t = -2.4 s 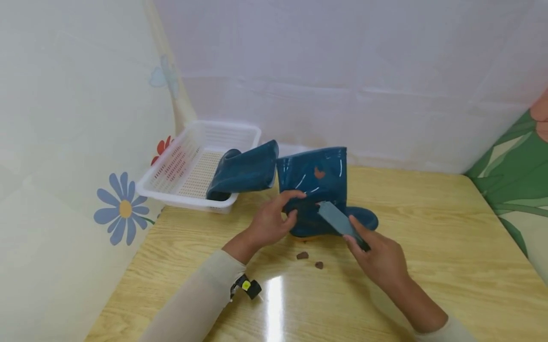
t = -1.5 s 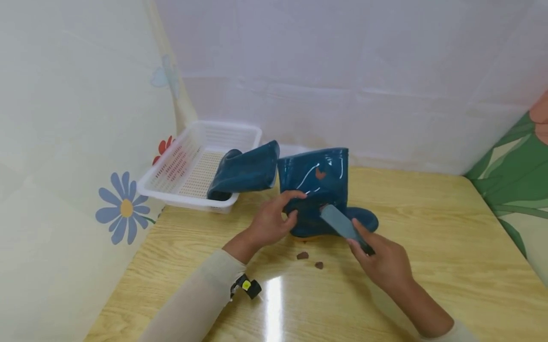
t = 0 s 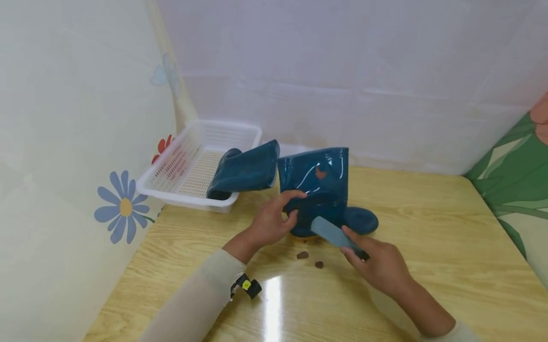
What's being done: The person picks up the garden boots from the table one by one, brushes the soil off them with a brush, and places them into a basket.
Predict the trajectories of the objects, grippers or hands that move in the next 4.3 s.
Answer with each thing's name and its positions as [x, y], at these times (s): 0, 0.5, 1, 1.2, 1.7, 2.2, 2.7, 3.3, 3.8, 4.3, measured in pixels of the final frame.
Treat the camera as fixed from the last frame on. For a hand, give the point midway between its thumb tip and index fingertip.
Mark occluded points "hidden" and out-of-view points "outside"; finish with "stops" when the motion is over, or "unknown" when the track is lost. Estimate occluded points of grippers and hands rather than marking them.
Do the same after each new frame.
light blue scrub brush: [338, 237] [345, 215] [338, 187] [333, 187] [339, 187] [341, 187] [336, 190] [331, 192] [343, 185] [344, 186]
right hand: [333, 241] [341, 220] [336, 192] [333, 191] [335, 192] [338, 191] [333, 194] [330, 196] [339, 191] [341, 189]

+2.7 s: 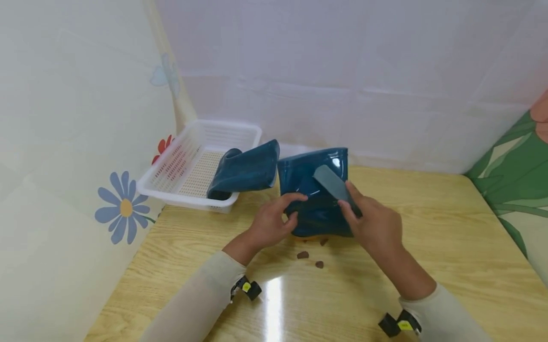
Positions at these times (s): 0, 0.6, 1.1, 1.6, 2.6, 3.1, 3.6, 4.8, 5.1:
light blue scrub brush: [337, 190] [331, 192] [343, 185] [344, 186] [342, 187] [351, 202] [343, 215] [349, 211] [352, 217]
right hand: [333, 194] [330, 196] [339, 191] [341, 189] [339, 190] [347, 206] [338, 217] [347, 216] [349, 221]

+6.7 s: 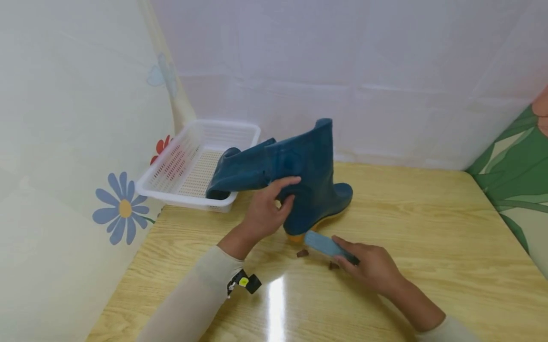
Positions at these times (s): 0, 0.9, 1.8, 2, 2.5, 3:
teal rubber garden boot: [310, 180] [307, 171] [301, 154] [298, 149] [287, 136] [283, 128]
light blue scrub brush: [330, 248] [342, 250] stops
left hand: [287, 189] [283, 179] [277, 158] [274, 152] [264, 140] [258, 131]
right hand: [325, 249] [336, 251] stops

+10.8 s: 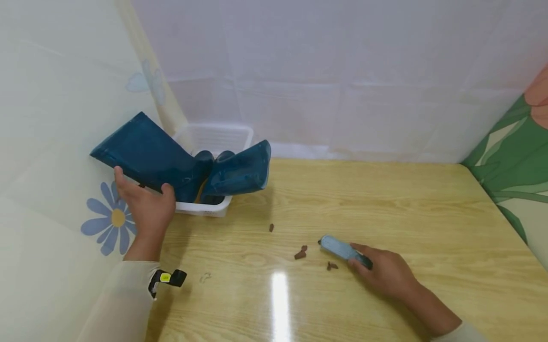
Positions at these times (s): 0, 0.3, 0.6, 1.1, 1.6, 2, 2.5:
light blue scrub brush: [346, 252] [352, 248] [359, 246] [369, 243] [377, 244] [379, 248] [381, 254]
left hand: [132, 174] [143, 181] [163, 184] [224, 214] [252, 234] [257, 237] [262, 235]
right hand: [341, 254] [347, 253] [354, 250] [366, 251] [373, 250] [373, 256] [371, 241]

